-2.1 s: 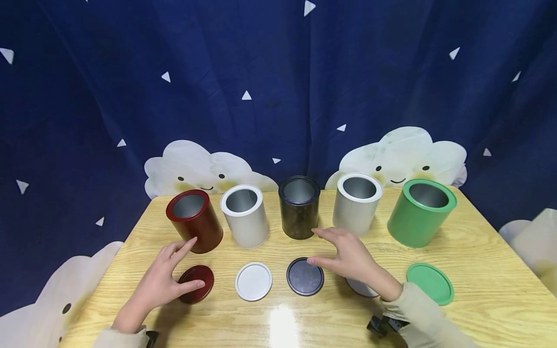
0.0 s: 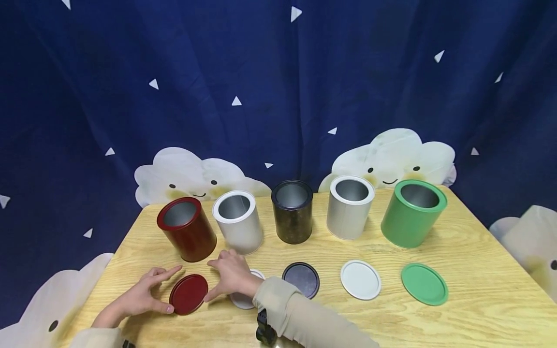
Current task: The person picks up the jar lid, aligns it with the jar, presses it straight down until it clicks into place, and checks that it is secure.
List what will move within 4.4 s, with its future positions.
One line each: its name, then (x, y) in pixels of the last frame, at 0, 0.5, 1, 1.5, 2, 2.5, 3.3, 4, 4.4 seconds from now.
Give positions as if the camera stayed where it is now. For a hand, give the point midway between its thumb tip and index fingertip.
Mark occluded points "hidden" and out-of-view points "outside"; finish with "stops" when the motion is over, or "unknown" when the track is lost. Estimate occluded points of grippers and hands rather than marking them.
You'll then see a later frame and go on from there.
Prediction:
dark red round lid: (189, 294) (189, 294) (191, 292) (193, 291) (194, 290) (193, 291) (188, 283) (183, 273) (182, 268)
left hand: (182, 286) (184, 291) (188, 292) (189, 291) (189, 292) (189, 292) (184, 285) (177, 275) (173, 271)
right hand: (210, 281) (212, 287) (206, 289) (206, 289) (207, 292) (207, 293) (200, 282) (198, 272) (195, 268)

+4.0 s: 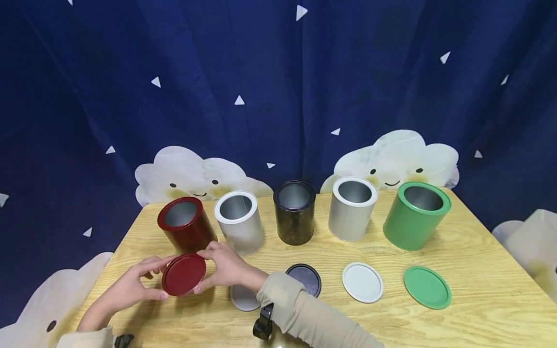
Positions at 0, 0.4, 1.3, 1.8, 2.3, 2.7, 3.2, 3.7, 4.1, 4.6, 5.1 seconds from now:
dark red round lid: (184, 275) (182, 269) (177, 254) (175, 242) (175, 229) (174, 219) (174, 207) (174, 204) (179, 207) (180, 211) (181, 213)
left hand: (177, 276) (173, 272) (165, 258) (164, 247) (164, 233) (164, 225) (163, 213) (166, 209) (171, 212) (173, 215) (174, 215)
right hand: (198, 273) (195, 269) (192, 255) (189, 243) (190, 227) (188, 218) (188, 204) (188, 201) (190, 204) (191, 209) (191, 211)

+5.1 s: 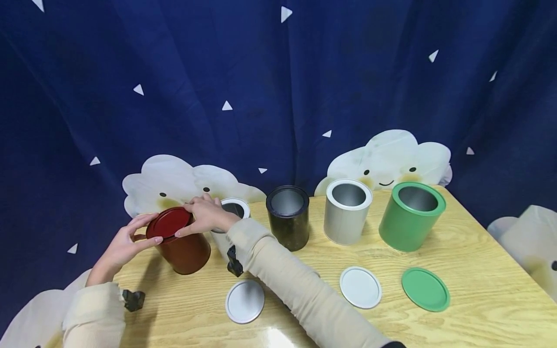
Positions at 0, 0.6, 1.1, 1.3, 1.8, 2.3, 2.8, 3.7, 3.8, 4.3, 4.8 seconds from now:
left hand: (164, 226) (164, 226) (164, 226) (163, 227) (162, 225) (165, 223) (171, 232) (192, 254) (196, 256) (212, 266) (221, 279)
right hand: (181, 220) (181, 221) (181, 222) (181, 222) (181, 220) (188, 214) (198, 220) (224, 239) (228, 241) (243, 253) (254, 267)

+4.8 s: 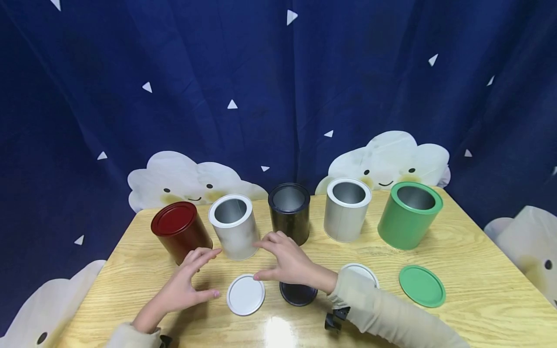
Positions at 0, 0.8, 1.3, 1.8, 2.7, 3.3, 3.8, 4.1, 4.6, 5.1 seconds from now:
white round lid: (245, 295) (245, 295) (245, 295) (244, 294) (242, 289) (242, 280) (240, 275) (238, 268) (236, 254) (234, 243)
left hand: (224, 271) (237, 289) (236, 295) (238, 293) (238, 290) (236, 282) (234, 276) (231, 269) (225, 257) (221, 248)
right hand: (256, 261) (262, 288) (260, 293) (258, 293) (255, 288) (255, 278) (254, 271) (252, 265) (252, 253) (249, 242)

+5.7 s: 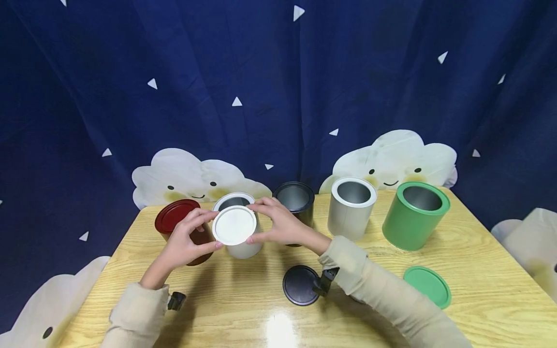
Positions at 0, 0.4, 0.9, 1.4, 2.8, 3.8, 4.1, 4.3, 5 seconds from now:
white round lid: (234, 225) (234, 216) (232, 207) (232, 205) (234, 209) stops
left hand: (223, 231) (222, 220) (221, 212) (222, 209) (226, 212) (228, 209) (227, 208) (228, 206) (234, 215)
right hand: (250, 225) (248, 215) (246, 208) (244, 205) (247, 207) (246, 206) (247, 205) (251, 204) (268, 206)

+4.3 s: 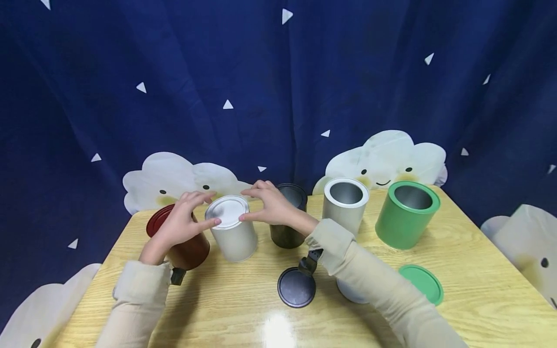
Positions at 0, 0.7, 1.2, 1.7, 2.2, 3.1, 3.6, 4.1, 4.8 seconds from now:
left hand: (220, 209) (226, 217) (235, 226) (242, 233) (252, 241) (272, 256) (278, 264) (279, 271) (284, 277)
right hand: (243, 206) (260, 208) (275, 216) (290, 224) (299, 230) (314, 246) (314, 258) (312, 272) (313, 280)

